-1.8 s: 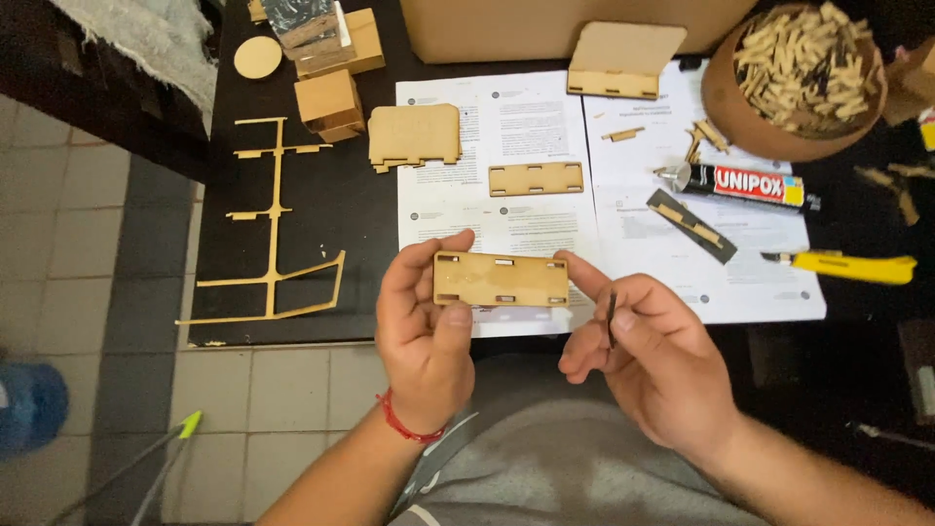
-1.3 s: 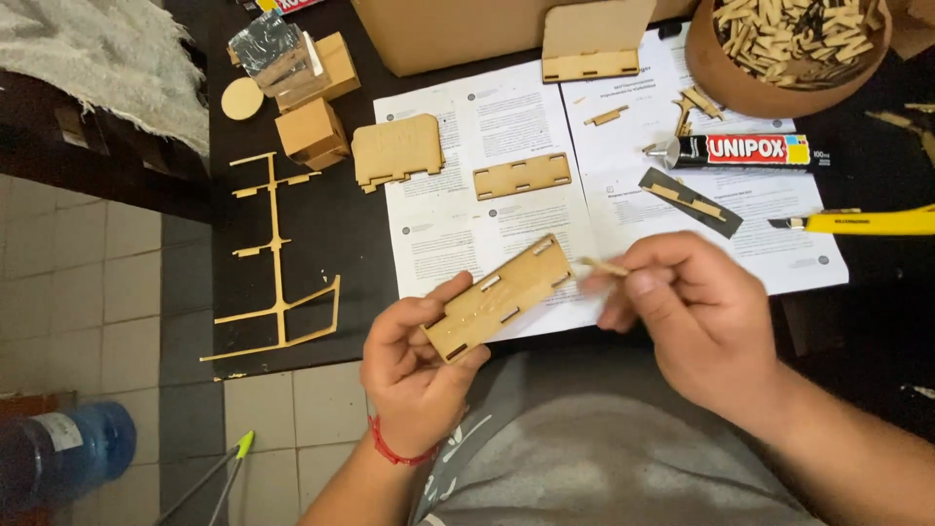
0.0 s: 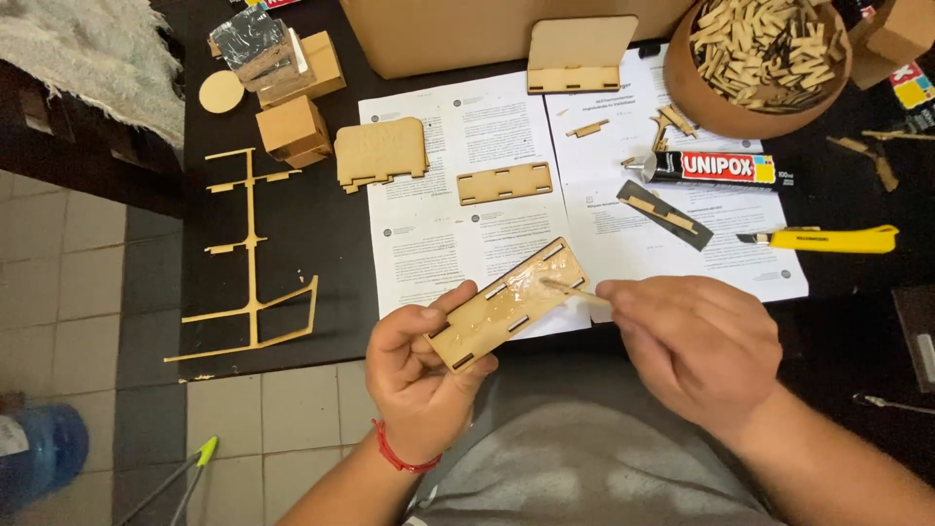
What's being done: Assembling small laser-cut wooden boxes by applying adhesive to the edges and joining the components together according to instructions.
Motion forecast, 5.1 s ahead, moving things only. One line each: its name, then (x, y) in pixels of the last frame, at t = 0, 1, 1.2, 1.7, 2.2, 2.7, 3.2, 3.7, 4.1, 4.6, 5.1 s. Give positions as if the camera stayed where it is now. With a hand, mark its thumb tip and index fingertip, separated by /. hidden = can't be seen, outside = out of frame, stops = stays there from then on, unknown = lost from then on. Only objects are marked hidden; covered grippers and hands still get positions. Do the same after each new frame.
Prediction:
slotted rectangular wooden plate: (507, 305) (505, 296) (510, 299) (502, 297) (503, 315) (504, 305) (506, 292) (504, 279) (518, 287) stops
thin wooden glue-spreading stick: (579, 294) (598, 284) (557, 314) (583, 275) (607, 298) (644, 282) (541, 295) (555, 285) (572, 285) (561, 317) (590, 281)
left hand: (487, 362)/(437, 322) (490, 354)/(437, 323) (496, 356)/(441, 328) (492, 359)/(437, 325) (479, 358)/(437, 317) (484, 353)/(438, 315) (498, 350)/(444, 316) (500, 340)/(448, 308) (502, 346)/(452, 313) (507, 347)/(457, 316) (508, 348)/(459, 316)
right hand: (615, 316)/(609, 307) (625, 302)/(618, 295) (597, 324)/(586, 320) (613, 293)/(601, 286) (658, 277)/(640, 275) (668, 290)/(660, 283) (573, 316)/(571, 307) (581, 314)/(577, 304) (608, 301)/(603, 296) (599, 319)/(592, 318) (618, 294)/(616, 298)

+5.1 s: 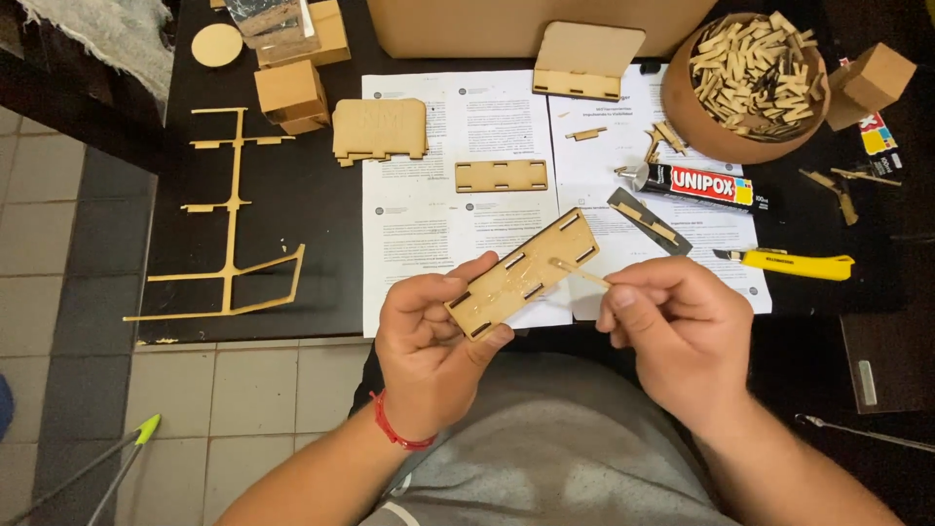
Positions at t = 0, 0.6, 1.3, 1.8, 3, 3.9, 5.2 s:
thin wooden glue-spreading stick: (586, 275) (541, 295) (550, 303) (539, 291) (526, 295) (547, 293) (569, 313)
left hand: (502, 332)/(458, 295) (501, 344)/(469, 283) (508, 350)/(469, 302) (510, 343)/(467, 297) (510, 342)/(462, 311) (513, 351)/(465, 315) (509, 349)/(463, 314)
right hand: (612, 289)/(610, 293) (578, 312)/(572, 309) (590, 320)/(584, 307) (581, 313)/(575, 303) (563, 321)/(556, 311) (580, 318)/(569, 325) (592, 344)/(604, 345)

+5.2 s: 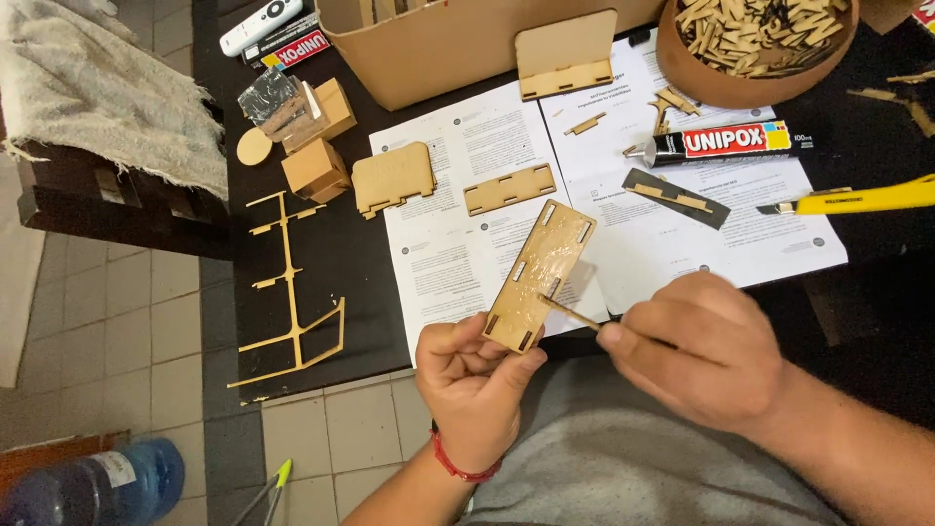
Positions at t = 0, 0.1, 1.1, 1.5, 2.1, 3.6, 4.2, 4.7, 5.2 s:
slotted rectangular wooden plate: (539, 276) (539, 275) (550, 283) (546, 281) (556, 281) (573, 294) (571, 286) stops
thin wooden glue-spreading stick: (573, 314) (567, 330) (578, 268) (569, 293) (559, 320) (569, 333) (560, 326) (567, 328) (553, 336)
left hand: (535, 357)/(480, 333) (536, 358)/(480, 333) (543, 363)/(490, 340) (538, 360)/(486, 333) (544, 360)/(492, 328) (549, 367)/(505, 315) stops
right hand: (603, 341)/(614, 340) (596, 348)/(610, 352) (603, 303)/(605, 302) (602, 337)/(610, 337) (597, 338)/(596, 331) (612, 338)/(605, 330) (601, 337)/(597, 335) (604, 353)/(602, 347) (594, 357)/(583, 352)

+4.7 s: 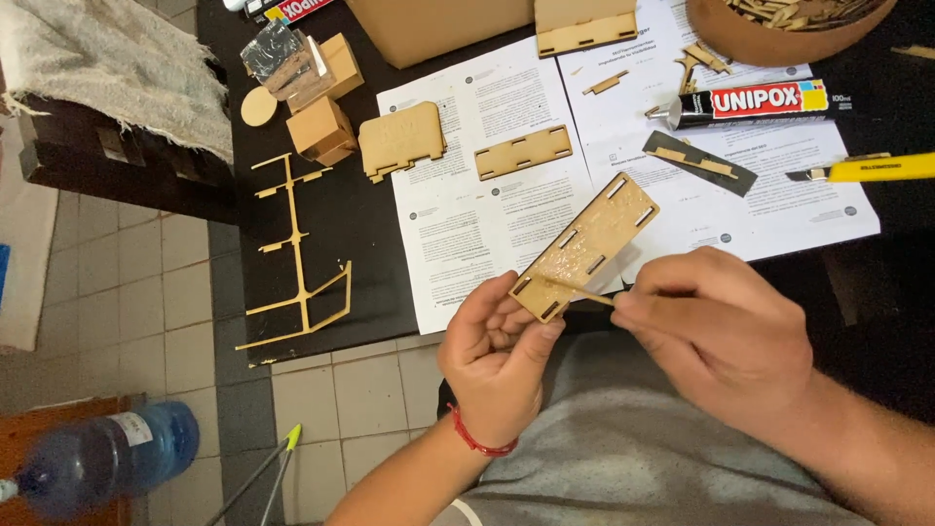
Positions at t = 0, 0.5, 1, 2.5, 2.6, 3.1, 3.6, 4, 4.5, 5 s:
slotted rectangular wooden plate: (584, 247) (589, 250) (592, 252) (584, 364) (581, 371) (582, 388) (576, 375) (540, 259) (547, 257) (549, 255)
thin wooden glue-spreading stick: (580, 291) (565, 299) (563, 292) (593, 275) (593, 299) (609, 305) (617, 248) (712, 289) (602, 281) (622, 247)
left hand: (555, 325)/(512, 280) (557, 325)/(513, 278) (558, 325)/(517, 275) (519, 331)/(491, 236) (519, 331)/(495, 234) (529, 337)/(509, 231) (522, 333)/(514, 233) (497, 321)/(467, 260) (514, 333)/(471, 279) (518, 325)/(481, 276)
right hand: (619, 318)/(617, 311) (607, 322)/(597, 317) (608, 321)/(596, 315) (635, 266)/(623, 268) (641, 275)/(625, 278) (667, 285)/(647, 281) (688, 247)/(669, 248) (750, 307)/(752, 281) (629, 306)/(626, 288) (664, 267)/(661, 253)

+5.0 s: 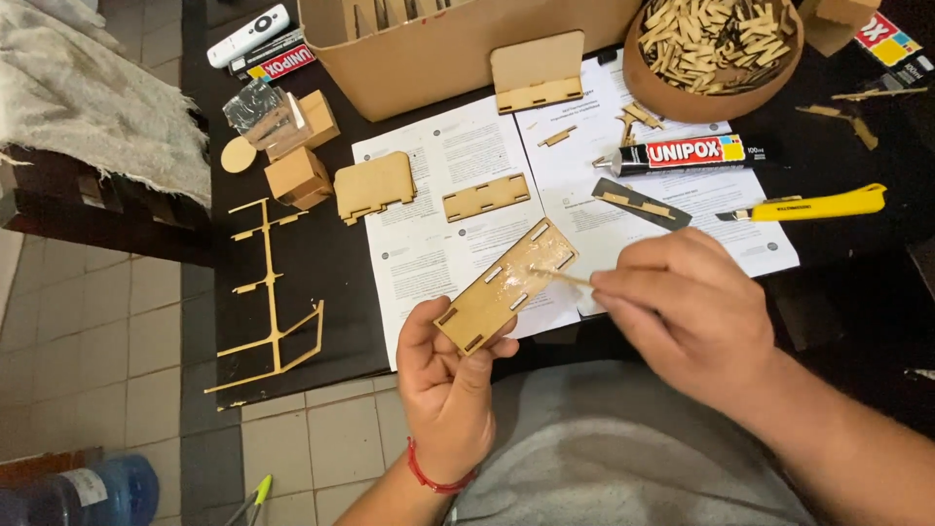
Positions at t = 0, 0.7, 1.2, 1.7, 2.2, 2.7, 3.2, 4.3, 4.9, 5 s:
slotted rectangular wooden plate: (505, 286) (511, 282) (519, 286) (490, 286) (478, 290) (485, 289) (479, 289) (477, 286) (477, 297) (478, 294)
thin wooden glue-spreading stick: (565, 278) (529, 308) (552, 274) (568, 260) (595, 275) (525, 303) (534, 299) (536, 292) (544, 285) (552, 284)
left hand: (479, 352)/(445, 306) (484, 344)/(453, 300) (496, 349)/(461, 306) (468, 349)/(429, 304) (447, 347)/(417, 297) (461, 350)/(429, 305) (459, 350)/(424, 308) (462, 349)/(426, 308) (454, 362)/(414, 319) (452, 360)/(412, 316)
right hand: (602, 294)/(598, 282) (562, 335)/(561, 319) (569, 301)/(570, 298) (594, 283)/(598, 279) (616, 291)/(619, 286) (556, 325)/(557, 312) (563, 323)/(565, 310) (566, 310)/(568, 319) (574, 301)/(574, 310) (584, 304)/(584, 313)

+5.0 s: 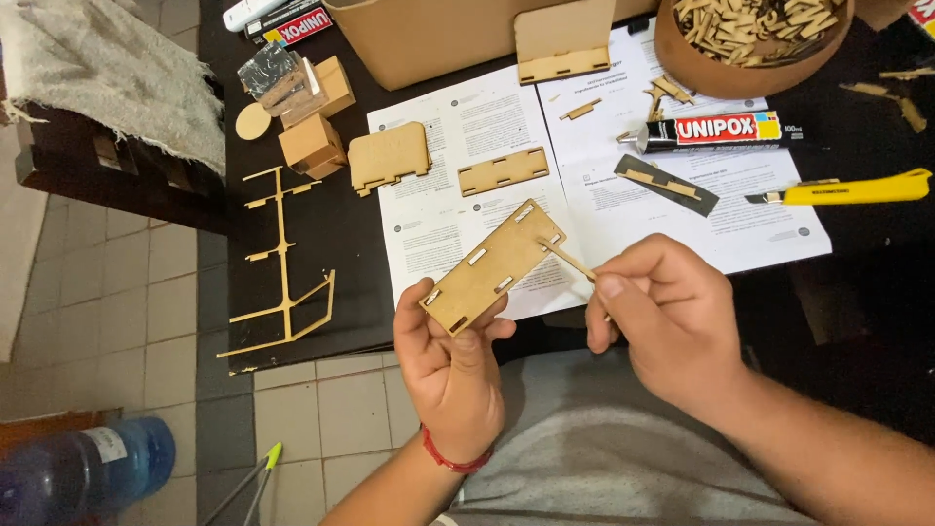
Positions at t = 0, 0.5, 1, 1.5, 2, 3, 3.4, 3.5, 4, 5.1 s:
slotted rectangular wooden plate: (492, 267) (492, 270) (494, 256) (506, 253) (512, 224) (516, 222) (516, 222) (516, 222) hidden hidden
slotted rectangular wooden plate: (504, 171) (504, 171) (504, 171) (504, 171) (504, 171) (508, 167) (514, 201) (514, 216) (511, 227) (513, 226)
thin wooden glue-spreading stick: (570, 260) (569, 275) (613, 250) (535, 299) (666, 250) (608, 204) hidden hidden hidden hidden
left hand: (464, 335)/(424, 289) (458, 334)/(419, 290) (455, 321)/(427, 274) (476, 322)/(441, 273) (485, 261)/(476, 215) (481, 199)/(488, 175) (487, 229)/(495, 180) (489, 245)/(498, 198) (493, 251)/(500, 212) (497, 254)/(492, 218)
right hand: (603, 282)/(602, 291) (604, 299)/(600, 303) (635, 275)/(635, 263) (575, 312)/(566, 307) (687, 268)/(685, 262) (641, 213)/(637, 206) (576, 226)/(560, 176) (564, 235)/(540, 197) (553, 232)/(538, 219) (556, 234)/(543, 223)

